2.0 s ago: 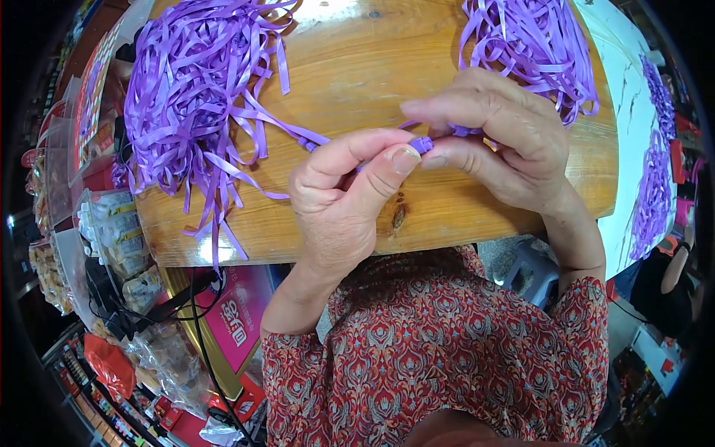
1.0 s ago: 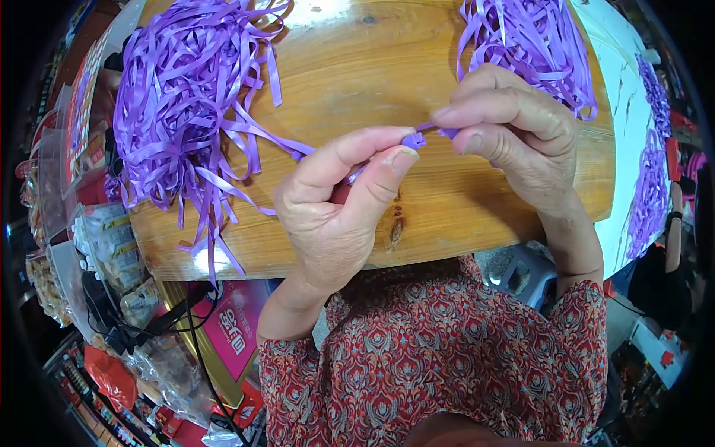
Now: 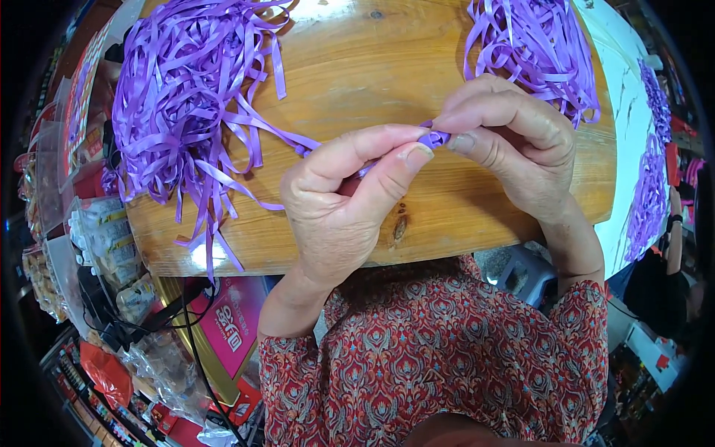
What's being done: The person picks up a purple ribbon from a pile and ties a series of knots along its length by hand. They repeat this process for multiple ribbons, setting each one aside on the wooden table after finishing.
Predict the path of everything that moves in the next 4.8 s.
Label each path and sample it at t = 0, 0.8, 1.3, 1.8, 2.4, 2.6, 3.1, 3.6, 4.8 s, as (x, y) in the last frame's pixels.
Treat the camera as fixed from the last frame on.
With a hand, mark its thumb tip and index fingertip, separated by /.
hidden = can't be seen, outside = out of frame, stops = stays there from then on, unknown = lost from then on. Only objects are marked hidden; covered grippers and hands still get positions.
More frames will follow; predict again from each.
purple satin ribbon: (433, 140) (435, 149) (430, 146) (426, 151) (433, 162) (443, 175) (444, 173) (431, 132) (611, 66)
left hand: (415, 157)/(412, 133) (419, 157)/(420, 142) (416, 154)/(417, 140) (420, 168)/(411, 143) (424, 176)/(418, 143) (427, 191)/(421, 155) (400, 205)/(427, 157) (404, 157)/(412, 119) (344, 114)/(342, 89)
right hand: (455, 145)/(446, 126) (452, 158)/(449, 135) (448, 154)/(447, 134) (446, 161)/(447, 138) (455, 178)/(454, 146) (455, 192)/(458, 160) (458, 178)/(455, 168) (447, 139)/(435, 133) unknown

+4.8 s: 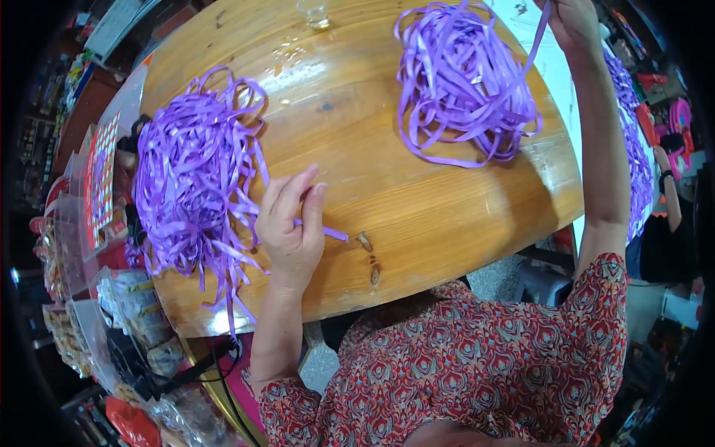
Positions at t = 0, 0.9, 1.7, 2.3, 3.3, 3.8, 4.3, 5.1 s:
purple satin ribbon: (302, 225) (253, 199) (308, 163) (386, 150) (348, 161) (328, 181) (375, 184) (329, 166)
left hand: (312, 191)/(304, 173) (346, 243)/(314, 221) (305, 184)/(296, 174) (239, 168)/(212, 156) (338, 166)/(340, 158) (356, 166)/(356, 161) (375, 173)/(371, 168) (336, 163)/(335, 161)
right hand: outside (273, 196)/(272, 185) (474, 56)/(455, 68) (475, 137)/(463, 124) (393, 147)/(375, 121) (391, 168)/(373, 159) (404, 186)/(396, 183) outside

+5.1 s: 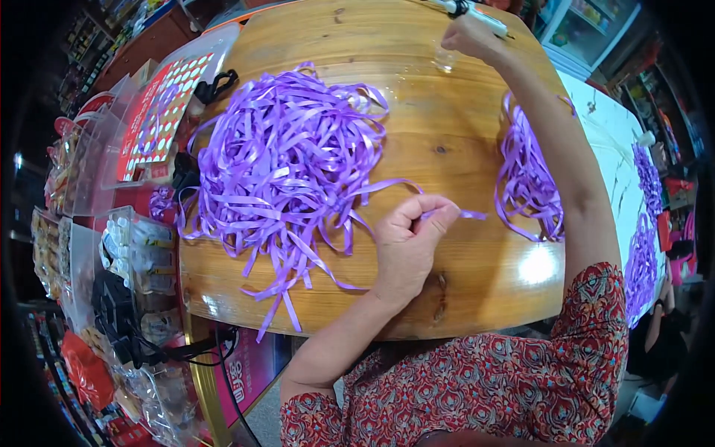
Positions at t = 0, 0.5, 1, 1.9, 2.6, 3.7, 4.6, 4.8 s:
purple satin ribbon: (452, 212) (453, 215) (433, 190) (430, 195) (434, 195) (468, 219) (460, 195) (456, 196)
left hand: (453, 210)/(450, 208) (450, 211)/(450, 211) (416, 188)/(418, 187) (417, 194)/(414, 191) (421, 195)/(422, 192) (457, 209)/(455, 200) (459, 212)/(457, 196) (453, 205)/(452, 199)
right hand: (447, 34)/(453, 41) (442, 56)/(448, 56) (454, 27)/(457, 21) (491, 195)/(483, 180) (479, 193)/(474, 176) (481, 229)/(474, 225) (471, 205)/(468, 194) (469, 210)/(467, 190)

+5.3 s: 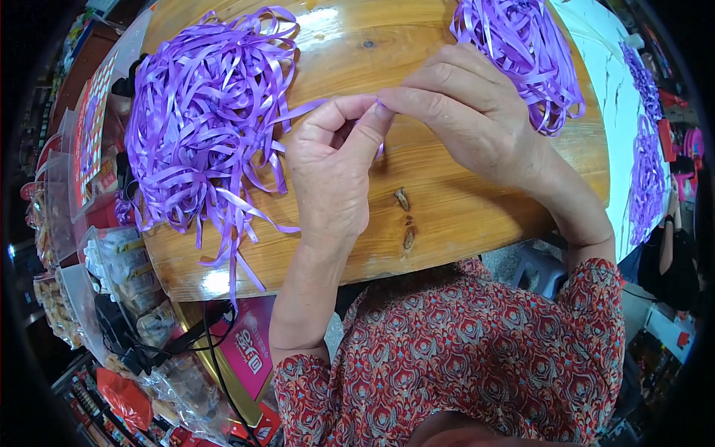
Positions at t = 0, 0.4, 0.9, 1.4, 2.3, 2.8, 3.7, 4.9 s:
purple satin ribbon: (380, 103) (386, 112) (378, 102) (379, 102) (372, 102) (390, 106) (389, 116) (436, 107)
left hand: (382, 105)/(383, 99) (390, 113)/(387, 112) (381, 106)/(379, 104) (376, 115)/(371, 102) (368, 116)/(368, 105) (385, 124)/(379, 103) (386, 121)/(384, 118) (155, 151)/(180, 125)
right hand: (423, 118)/(398, 94) (426, 77)/(409, 58) (405, 109)/(402, 97) (394, 94)/(393, 100) (410, 110)/(402, 96) (412, 104)/(410, 99) (423, 132)/(402, 101) (478, 108)/(460, 95)

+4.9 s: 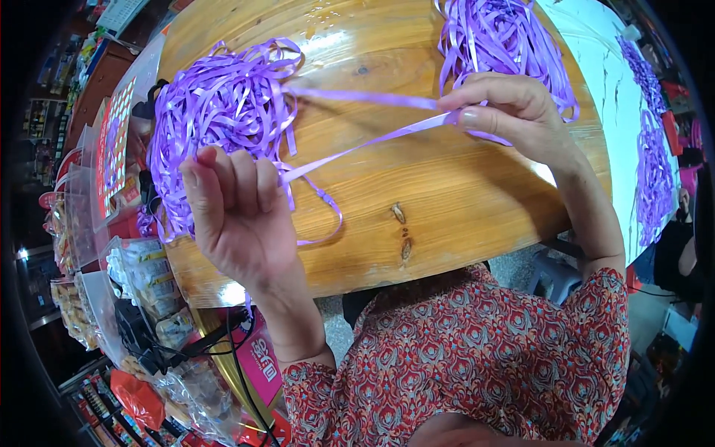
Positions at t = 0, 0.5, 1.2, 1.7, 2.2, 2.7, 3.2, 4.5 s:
purple satin ribbon: (413, 127) (381, 129) (403, 118) (468, 114) (445, 135) (451, 124) (449, 124) (446, 113)
left hand: (181, 171)/(201, 151) (158, 189)/(154, 183) (320, 150)/(321, 144) (451, 122)/(449, 108) (436, 124)/(443, 118) (448, 138)/(451, 123) (434, 136)/(437, 130) (445, 130)/(440, 118)
right hand: (463, 123)/(446, 112) (482, 118)/(465, 107) (489, 106)/(476, 91) (470, 119)/(457, 97) (467, 126)/(457, 109) (467, 128)/(454, 109) (469, 127)/(454, 103) (466, 128)/(449, 114)

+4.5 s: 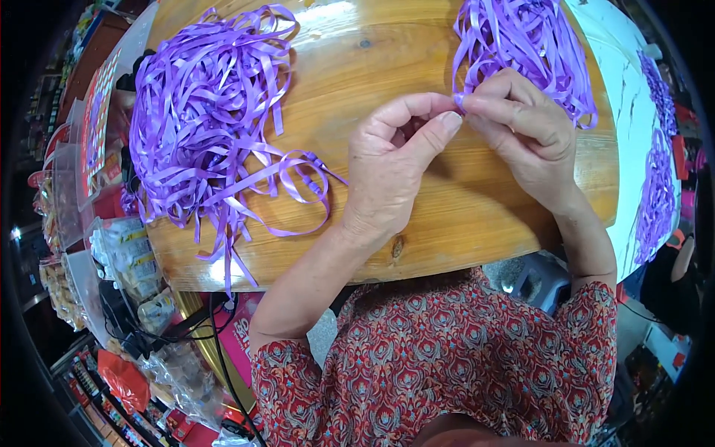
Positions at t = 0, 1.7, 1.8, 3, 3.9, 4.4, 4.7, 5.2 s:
purple satin ribbon: (459, 102) (466, 133) (463, 130) (446, 125) (444, 119) (447, 118) (452, 114) (446, 130)
left hand: (456, 121)/(451, 106) (460, 137)/(466, 126) (459, 134)/(465, 123) (439, 128)/(440, 126) (437, 122)/(437, 117) (442, 118)/(442, 110) (441, 124)/(445, 114) (438, 123)/(447, 120)
right hand: (480, 121)/(463, 104) (476, 143)/(456, 104) (476, 142)/(457, 105) (467, 138)/(471, 121) (464, 132)/(468, 129) (466, 125)/(472, 122) (465, 117)/(464, 116) (462, 141)/(452, 111)

